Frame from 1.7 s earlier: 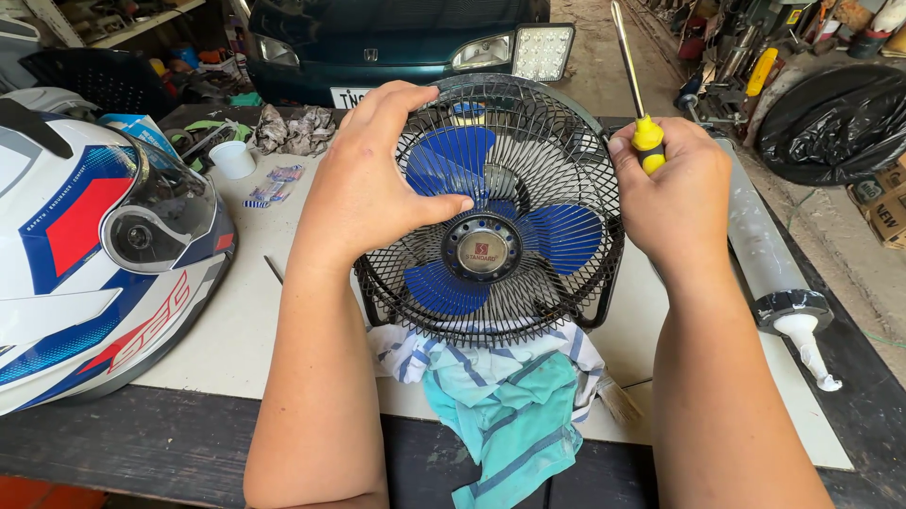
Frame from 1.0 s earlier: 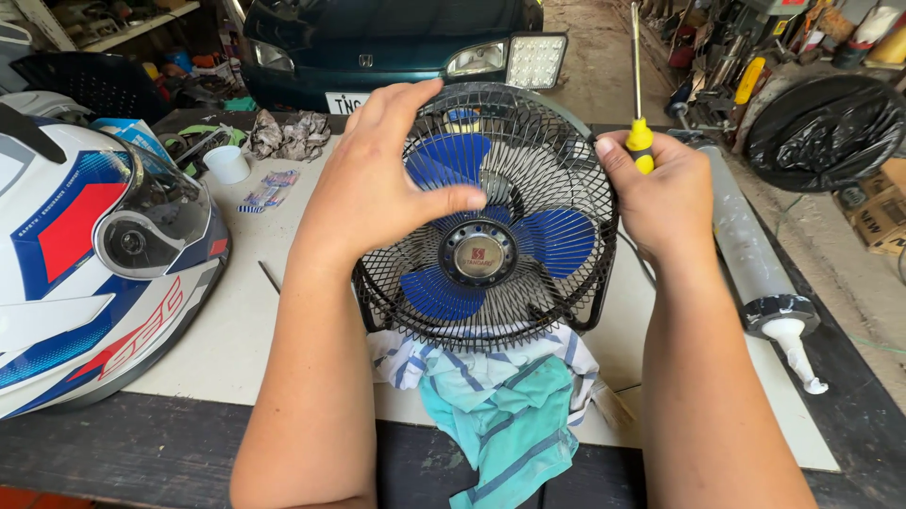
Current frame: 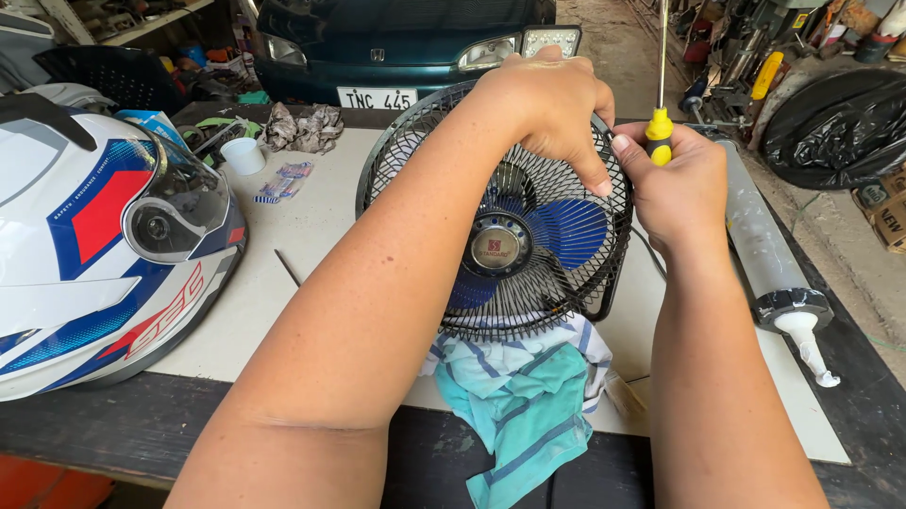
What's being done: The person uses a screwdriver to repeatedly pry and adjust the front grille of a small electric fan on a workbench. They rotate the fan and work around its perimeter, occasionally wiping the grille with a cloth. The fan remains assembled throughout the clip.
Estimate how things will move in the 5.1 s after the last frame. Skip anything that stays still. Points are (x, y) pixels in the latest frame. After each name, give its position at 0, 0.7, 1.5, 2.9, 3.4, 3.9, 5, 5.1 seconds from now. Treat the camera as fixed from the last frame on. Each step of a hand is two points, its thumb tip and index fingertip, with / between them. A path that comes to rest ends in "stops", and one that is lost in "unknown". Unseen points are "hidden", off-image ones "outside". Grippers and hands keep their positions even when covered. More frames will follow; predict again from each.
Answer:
yellow-handled screwdriver: (660, 120) (661, 123) (659, 128) (664, 230) (662, 219) (664, 214) stops
left hand: (597, 201)/(599, 123) (619, 148)/(587, 127) (605, 142)/(567, 116) (604, 126)/(594, 113) (603, 123)/(591, 115) (601, 125)/(587, 116) (602, 130)/(581, 115) unknown
right hand: (614, 141)/(619, 136) (611, 134)/(619, 141) (612, 140)/(621, 145) (666, 254)/(690, 232) (664, 246)/(686, 224) (664, 240)/(688, 216) (669, 226)/(694, 212) (663, 222)/(689, 208)

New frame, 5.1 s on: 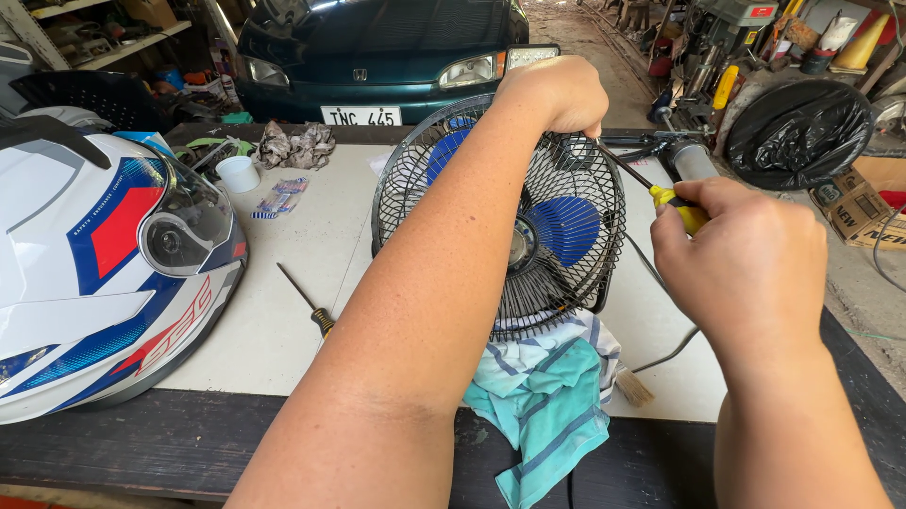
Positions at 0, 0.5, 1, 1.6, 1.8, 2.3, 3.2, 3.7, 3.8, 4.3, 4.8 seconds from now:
yellow-handled screwdriver: (661, 195) (660, 197) (666, 192) (661, 191) (644, 188) (635, 181) (611, 166) (639, 170) (619, 164) (629, 176) (640, 176)
right hand: (661, 205)/(682, 192) (662, 209)/(681, 198) (677, 201)/(696, 191) (668, 193)/(688, 186) (650, 197)/(661, 188) (651, 209)/(656, 200) (641, 209)/(651, 211) (658, 206)/(662, 189) (654, 215)/(660, 192) (661, 213)/(666, 192) (665, 212)/(672, 204)

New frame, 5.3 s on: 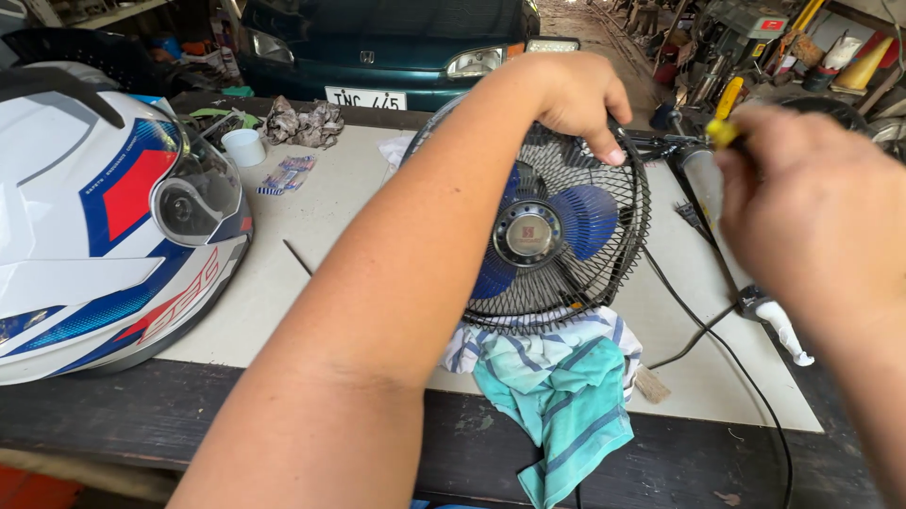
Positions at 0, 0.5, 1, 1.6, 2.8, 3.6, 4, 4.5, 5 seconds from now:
small black fan with blue blades: (520, 208) (524, 205) (529, 207) (528, 200) (524, 200) (537, 206) (541, 208) (546, 194) (536, 197)
yellow-handled screwdriver: (719, 133) (649, 113) (659, 118) (669, 132) (680, 132) (678, 131) (682, 128) (678, 130) (662, 129)
left hand: (611, 166)/(625, 115) (608, 164)/(617, 80) (502, 290)/(388, 219) (486, 274)/(392, 204) (453, 255)/(371, 196) (615, 125)/(580, 122) (640, 122)/(617, 125) (621, 105)/(602, 105) (616, 107)/(606, 107)
right hand: (733, 161)/(754, 140) (621, 134)/(618, 135) (624, 128)/(622, 120) (634, 130)/(631, 128) (640, 152)/(644, 147) (650, 150)/(651, 146) (649, 139)/(645, 137) (643, 138)/(639, 134) (631, 132)/(633, 133)

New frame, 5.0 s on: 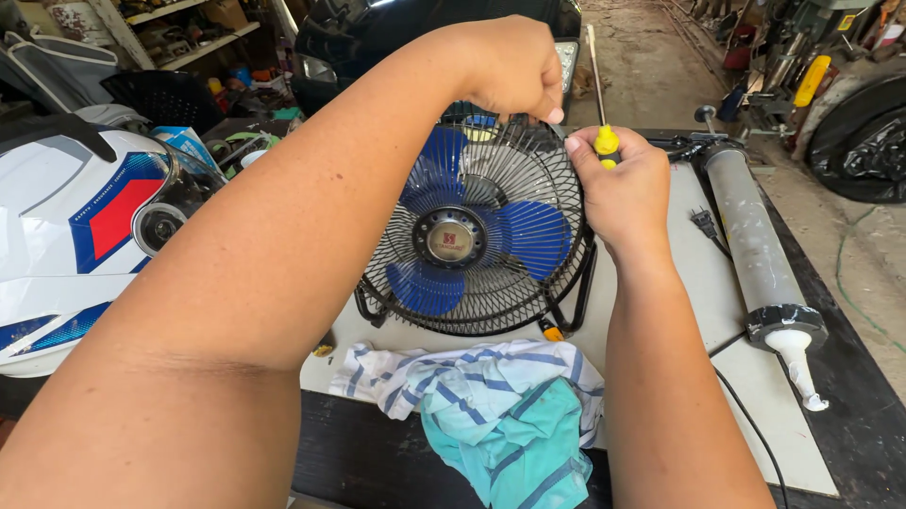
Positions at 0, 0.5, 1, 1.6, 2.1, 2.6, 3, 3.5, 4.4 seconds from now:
small black fan with blue blades: (473, 215) (466, 211) (457, 200) (441, 199) stops
yellow-handled screwdriver: (606, 137) (600, 128) (615, 120) (603, 124) stops
left hand: (549, 116)/(543, 116) (550, 123)/(542, 116) (365, 228)/(292, 170) (376, 250)/(322, 195) (379, 252)/(324, 197) (380, 251)/(321, 195) (379, 250)/(318, 194) (379, 247)/(326, 196) (377, 250)/(330, 198)

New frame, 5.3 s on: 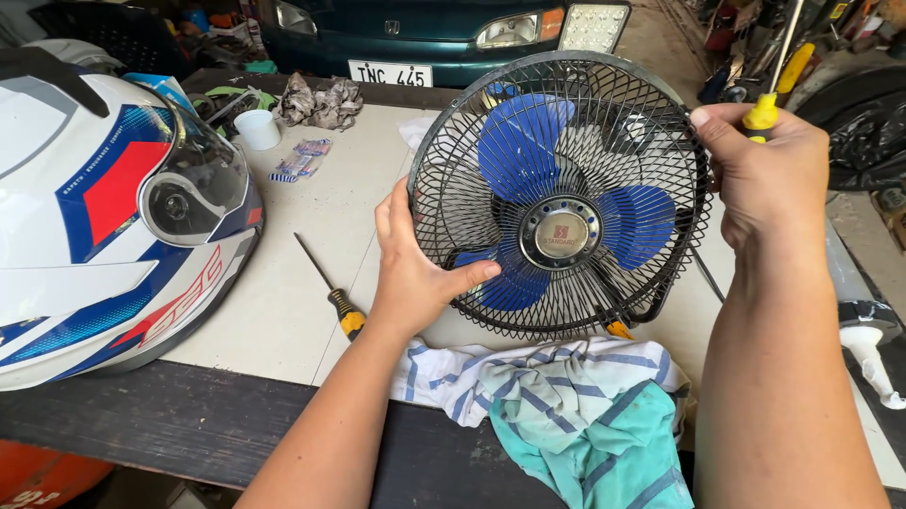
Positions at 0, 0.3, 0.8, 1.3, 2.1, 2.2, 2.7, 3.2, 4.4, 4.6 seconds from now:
yellow-handled screwdriver: (764, 109) (758, 111) (752, 110) (839, 103) (810, 176) (806, 173) (795, 170) (780, 178) stops
right hand: (695, 114)/(705, 116) (701, 115)/(707, 116) (700, 116)/(704, 118) (818, 139)/(866, 110) (828, 198)/(848, 197) (820, 195)/(843, 194) (810, 188)/(831, 189) (795, 205)/(809, 188) (791, 197)/(818, 197) (781, 201)/(813, 199)

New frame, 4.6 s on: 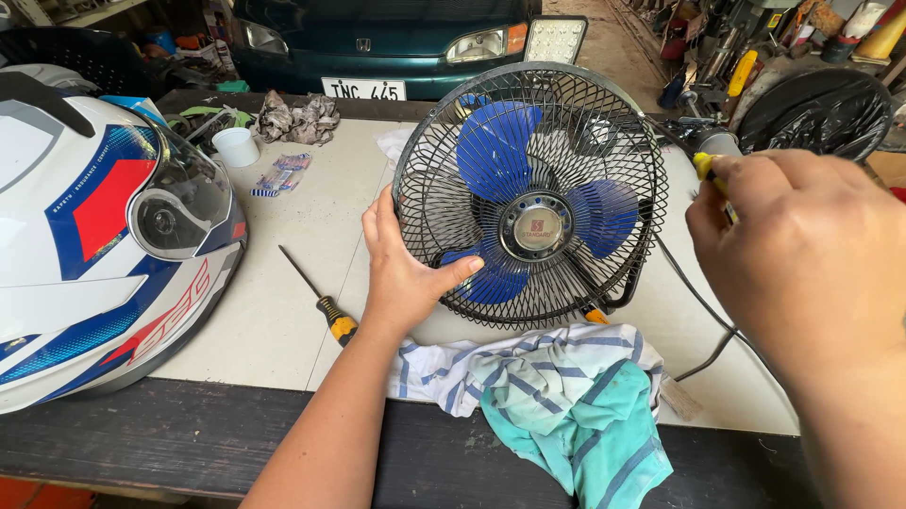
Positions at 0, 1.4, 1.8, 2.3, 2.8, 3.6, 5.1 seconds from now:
yellow-handled screwdriver: (704, 164) (711, 172) (706, 157) (707, 151) (706, 153) (705, 145) (699, 144)
right hand: (708, 181)/(732, 178) (722, 196)/(741, 191) (713, 171)/(733, 171) (720, 180)/(751, 172) (731, 192)/(762, 181) (713, 172)/(748, 151) (722, 150)/(763, 144)

